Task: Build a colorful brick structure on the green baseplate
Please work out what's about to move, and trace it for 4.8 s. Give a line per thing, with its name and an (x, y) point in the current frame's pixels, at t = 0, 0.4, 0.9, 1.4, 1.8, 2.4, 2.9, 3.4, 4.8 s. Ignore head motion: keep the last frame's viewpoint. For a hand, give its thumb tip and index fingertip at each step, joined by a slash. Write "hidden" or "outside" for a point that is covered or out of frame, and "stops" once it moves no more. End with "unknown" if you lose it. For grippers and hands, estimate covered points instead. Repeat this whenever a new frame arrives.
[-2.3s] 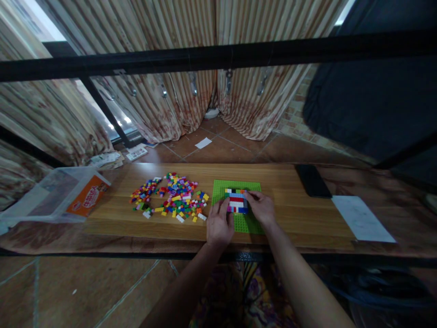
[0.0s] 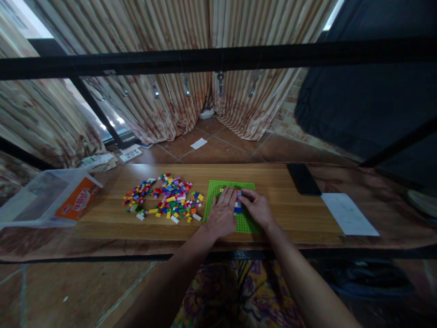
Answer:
small light blue brick: hidden hidden hidden hidden hidden (248, 207) (198, 209) hidden hidden
long white brick: (197, 217) (197, 217) (197, 217) (197, 217) (197, 217) (197, 217) (197, 217) (198, 219) (187, 212)
left hand: (232, 217)/(237, 192) (234, 217)/(237, 193) (235, 217)/(237, 193) (237, 217)/(237, 192) (236, 216)/(236, 192) (236, 215)/(236, 192) (156, 234)/(149, 218) (134, 224)/(123, 210) (156, 205)/(155, 196)

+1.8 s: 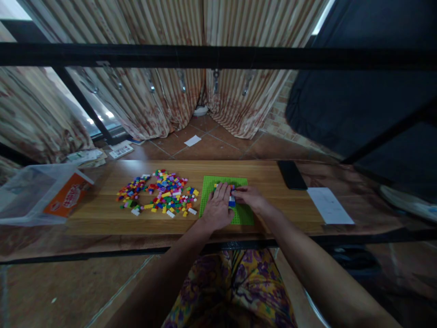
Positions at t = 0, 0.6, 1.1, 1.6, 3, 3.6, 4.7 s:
small light blue brick: hidden (241, 201) (194, 204) hidden hidden hidden hidden
lime green brick: hidden hidden hidden hidden (154, 198) (186, 211) hidden
long white brick: (193, 211) (193, 211) (193, 211) (194, 214) (183, 207) stops
left hand: (230, 210)/(230, 187) (230, 209)/(230, 187) (152, 229)/(145, 213) (129, 220)/(117, 206) (152, 200)/(150, 191) (184, 211)/(186, 214) (197, 217)/(196, 222)
right hand: (232, 193)/(233, 191) (237, 203)/(237, 200) (196, 206)/(190, 203) (196, 217)/(194, 209) (211, 217)/(207, 214) (185, 216)/(184, 210) (197, 216)/(197, 213)

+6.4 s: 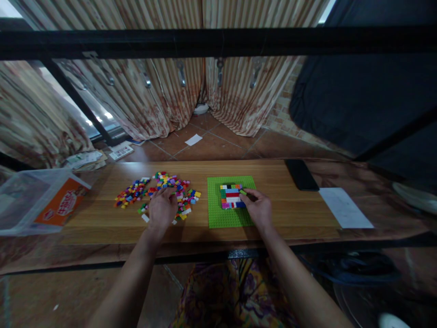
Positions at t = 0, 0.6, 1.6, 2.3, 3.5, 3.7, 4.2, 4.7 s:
lime green brick: (243, 192) (246, 192) (241, 190) (241, 188) (241, 191) (240, 191) (244, 193) (200, 217)
left hand: (174, 195)/(177, 191) (189, 224)/(192, 217) (194, 218)/(197, 216) (194, 217)/(197, 216) (193, 217)/(198, 216) (193, 217)/(197, 217) (193, 218)/(197, 217) (187, 228)/(191, 223)
right hand: (241, 194)/(243, 191) (246, 194)/(246, 191) (242, 193)/(241, 190) (240, 191)/(240, 188) (242, 193)/(240, 191) (240, 192)/(240, 190) (244, 195)/(244, 191) (204, 218)/(199, 215)

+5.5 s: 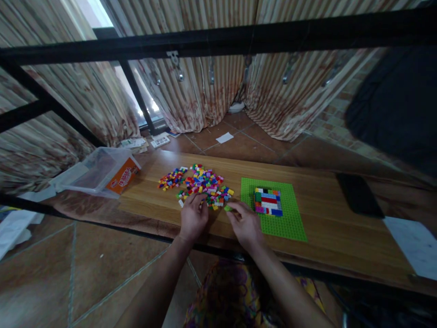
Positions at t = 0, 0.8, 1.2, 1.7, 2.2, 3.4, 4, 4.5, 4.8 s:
lime green brick: (227, 209) (279, 196) (283, 194) hidden hidden hidden hidden hidden hidden
small pink brick: hidden hidden hidden hidden hidden hidden (286, 211) (278, 201) (279, 201)
left hand: (205, 203)/(208, 199) (174, 196)/(173, 191) (176, 197)/(175, 193) stops
right hand: (230, 212)/(225, 206) (279, 198)/(278, 196) (285, 195)/(280, 194) (276, 194)/(277, 194) (283, 192)/(283, 194) (209, 187)/(206, 188) (287, 212)/(283, 210) (281, 202)/(275, 203) (282, 202)/(276, 201)

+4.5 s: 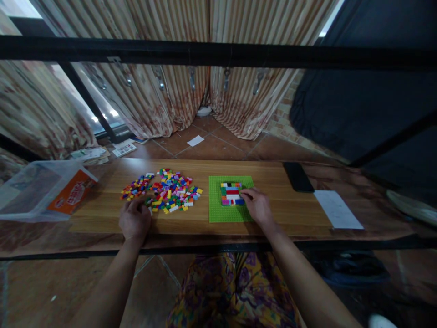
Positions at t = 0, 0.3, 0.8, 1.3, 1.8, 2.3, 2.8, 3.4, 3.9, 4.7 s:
small pink brick: (240, 192) (241, 192) (241, 187) (242, 189) (254, 194) hidden hidden hidden hidden hidden
right hand: (242, 193)/(238, 195) (243, 193)/(239, 193) (239, 188)/(241, 187) (240, 188)/(240, 190) (260, 188)/(254, 191) (198, 211)/(192, 209) (195, 204)/(190, 199) (186, 202)/(184, 204) (198, 207)/(191, 206) (195, 208)/(191, 204)

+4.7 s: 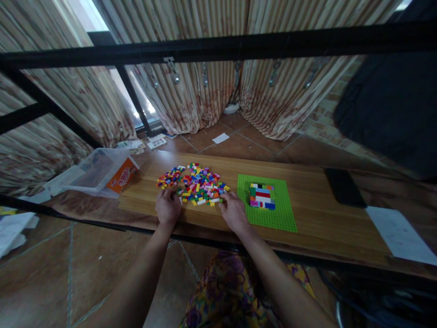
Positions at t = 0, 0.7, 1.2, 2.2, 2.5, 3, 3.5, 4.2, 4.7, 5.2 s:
small white brick: hidden hidden hidden hidden hidden (214, 198) (214, 202) (265, 209) (274, 197) (271, 197)
small dark red brick: hidden hidden hidden hidden hidden hidden (167, 177) (182, 185) (242, 195) (249, 194)
left hand: (174, 195)/(177, 192) (174, 196)/(177, 192) (175, 196)/(179, 194) (176, 196)/(179, 194) (175, 197)/(178, 193) (168, 186)/(170, 182) (166, 182)/(169, 178) (182, 189)/(182, 186) (239, 200)/(244, 199) (244, 197)/(250, 197)
right hand: (222, 203)/(218, 198) (224, 197)/(218, 196) (214, 189)/(207, 189) (185, 187)/(186, 187) (188, 185)/(186, 186) (207, 194)/(203, 194) (219, 205)/(215, 203) (268, 213)/(266, 210) (275, 198)/(272, 199) (273, 197)/(270, 199)

